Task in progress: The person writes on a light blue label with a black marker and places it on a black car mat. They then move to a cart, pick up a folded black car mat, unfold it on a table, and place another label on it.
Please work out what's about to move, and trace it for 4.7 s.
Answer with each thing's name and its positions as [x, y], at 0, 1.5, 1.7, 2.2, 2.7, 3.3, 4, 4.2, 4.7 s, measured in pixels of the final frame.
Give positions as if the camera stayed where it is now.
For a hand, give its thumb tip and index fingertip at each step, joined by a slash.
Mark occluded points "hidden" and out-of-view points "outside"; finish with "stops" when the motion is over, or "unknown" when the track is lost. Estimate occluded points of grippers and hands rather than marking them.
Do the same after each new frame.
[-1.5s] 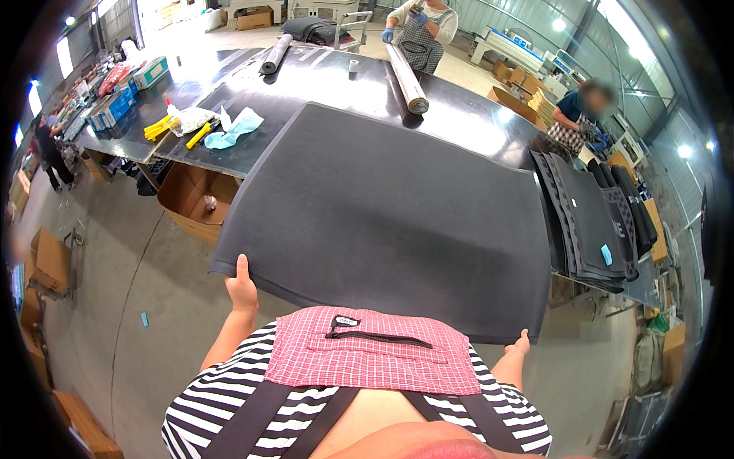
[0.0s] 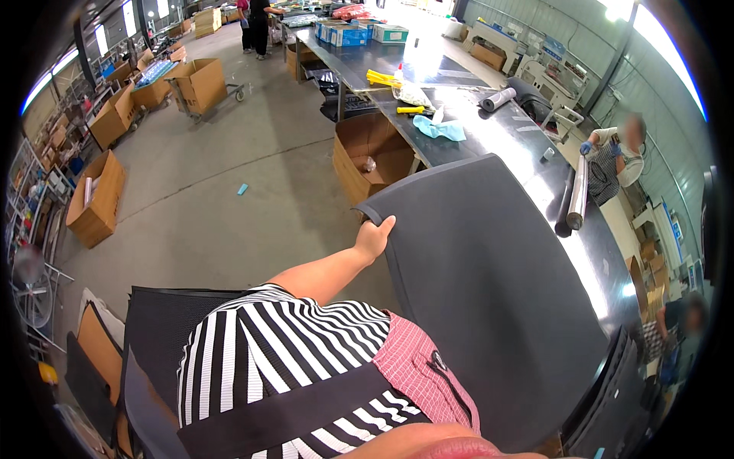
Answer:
left hand: [392, 218]/[393, 218] [400, 231]/[393, 226] stops
right hand: [519, 411]/[525, 413] [522, 447]/[522, 453] [528, 439]/[518, 446] stops

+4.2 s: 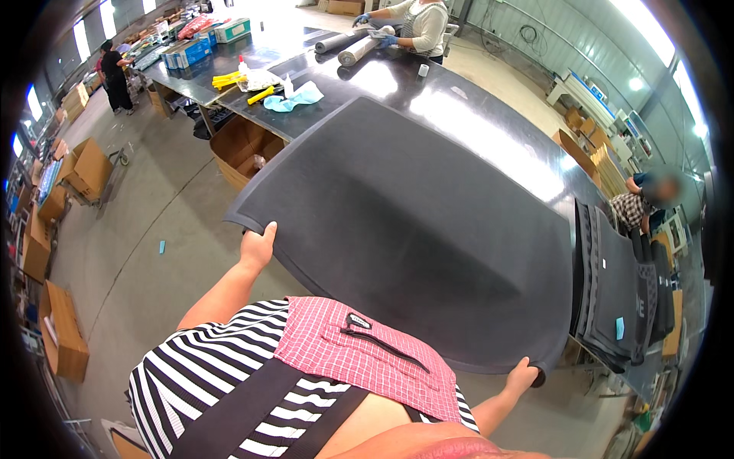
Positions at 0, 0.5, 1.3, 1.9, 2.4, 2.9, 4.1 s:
black car mat: [415, 229] [415, 231] [413, 228] [414, 230] [470, 150] [427, 184] [418, 136]
left hand: [273, 223]/[269, 218] [273, 223]/[269, 218] [276, 223]/[272, 218] [277, 219]/[270, 211] [280, 36]/[283, 42] [306, 150]/[301, 154] [306, 126]/[300, 130]
right hand: [527, 358]/[527, 365] [527, 358]/[528, 364] [526, 361]/[530, 364] [540, 348]/[539, 351] [647, 298]/[646, 300] [541, 332]/[537, 334] [552, 255]/[550, 279]

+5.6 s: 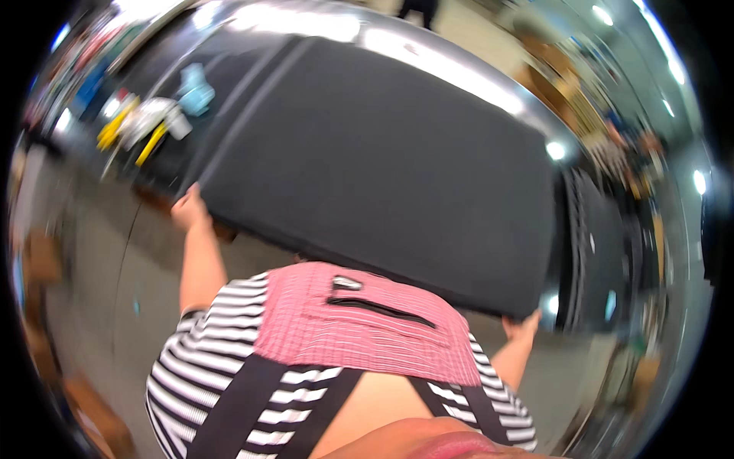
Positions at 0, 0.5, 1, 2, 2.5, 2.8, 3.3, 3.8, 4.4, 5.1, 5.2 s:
black car mat: [384, 170] [426, 184] [429, 182] [440, 193] [447, 193] [438, 190] [421, 182] [468, 183] [509, 176] [496, 179] [487, 180]
left hand: [195, 186]/[194, 197] [179, 182]/[173, 173] [186, 190]/[177, 186] [182, 187]/[174, 180] [182, 190]/[174, 184] [181, 189]/[174, 184] [267, 174]/[260, 156] [485, 212]/[486, 208] [562, 201]/[565, 187] [576, 217]/[575, 201] [578, 230]/[572, 219]
right hand: [541, 307]/[524, 304] [528, 303]/[514, 308] [547, 320]/[534, 307] [545, 312]/[531, 305] [556, 294]/[560, 289] [528, 310]/[528, 313] [555, 315]/[545, 308] [556, 284]/[563, 261] [582, 243]/[565, 234] [569, 125]/[575, 112] [570, 136]/[575, 119]

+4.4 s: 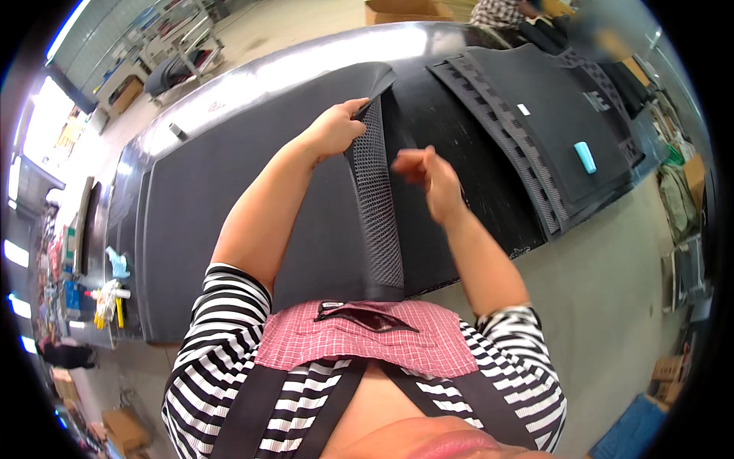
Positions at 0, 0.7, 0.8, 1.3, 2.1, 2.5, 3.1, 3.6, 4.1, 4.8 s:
black car mat: [258, 178] [264, 185] [275, 185] [271, 199] [254, 226] [216, 234] [285, 126] [415, 152] [432, 184] [427, 190]
left hand: [359, 128]/[366, 104] [363, 139]/[367, 115] [413, 139]/[412, 126] [434, 205]/[435, 188] [168, 316]/[157, 325] [134, 302]/[134, 299] [144, 261]/[140, 242] [198, 317]/[192, 311] [191, 320]/[187, 315] [188, 322]/[184, 318]
right hand: [432, 149]/[402, 157] [352, 29]/[348, 11] [368, 37]/[358, 16] [400, 210]/[398, 177] [341, 252]/[332, 235] [209, 326]/[190, 295] [285, 11]/[338, 17] [549, 219]/[564, 219] [540, 268]/[547, 273] [528, 278]/[526, 278]

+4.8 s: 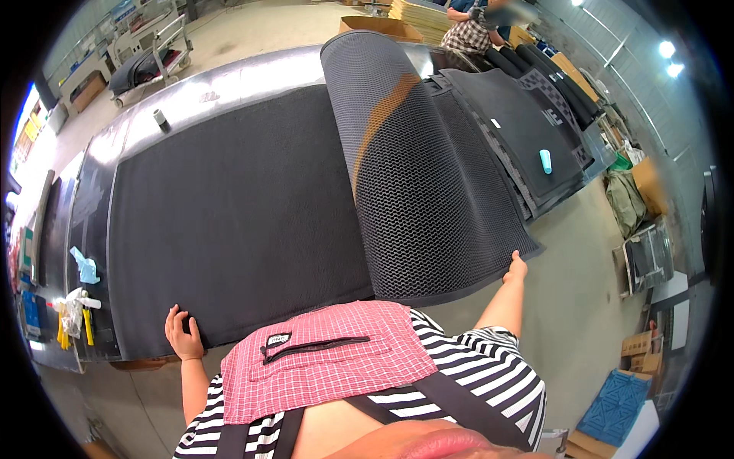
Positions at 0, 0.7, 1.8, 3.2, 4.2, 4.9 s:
black car mat: [422, 184] [398, 168] [212, 247] [223, 236] [184, 239] [184, 239]
light blue label: [85, 266] [85, 266] [85, 266] [85, 266] [85, 266] [101, 260]
left hand: [190, 322]/[184, 317] [194, 322]/[187, 317] [117, 315]/[107, 284] [131, 316]/[130, 312] [119, 325]/[120, 322] [105, 291]/[105, 290]
right hand: [515, 247]/[511, 250] [518, 114]/[517, 95] [342, 270]/[348, 241] [316, 282]/[323, 250] [251, 280]/[247, 257] [115, 281]/[126, 266]

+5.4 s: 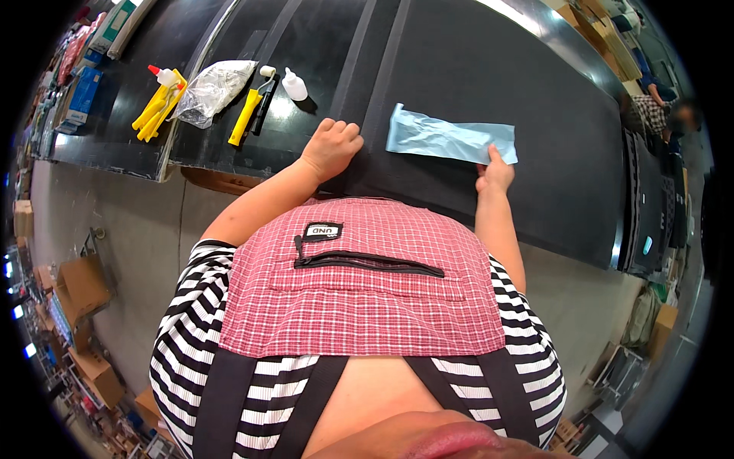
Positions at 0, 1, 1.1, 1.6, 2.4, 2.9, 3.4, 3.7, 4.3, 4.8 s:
light blue label: [451, 138] [462, 151] [462, 151] [462, 151] [462, 151] [453, 145] stops
black marker: [265, 104] [268, 115] [266, 114] [360, 159] [551, 187] [500, 147] [476, 145] [466, 152] stops
left hand: [351, 145]/[351, 146] [272, 124]/[269, 122] [266, 127]/[265, 126] [323, 168]/[325, 156] [423, 189]/[428, 178] [427, 163]/[419, 160] [415, 165]/[408, 161] [409, 166]/[402, 163] stops
right hand: [492, 145]/[496, 143] [435, 159]/[432, 153] [412, 157]/[409, 153] [349, 163]/[341, 156] [555, 187]/[550, 170] [486, 145]/[498, 133] [472, 142]/[468, 136] [455, 147]/[459, 146] stops

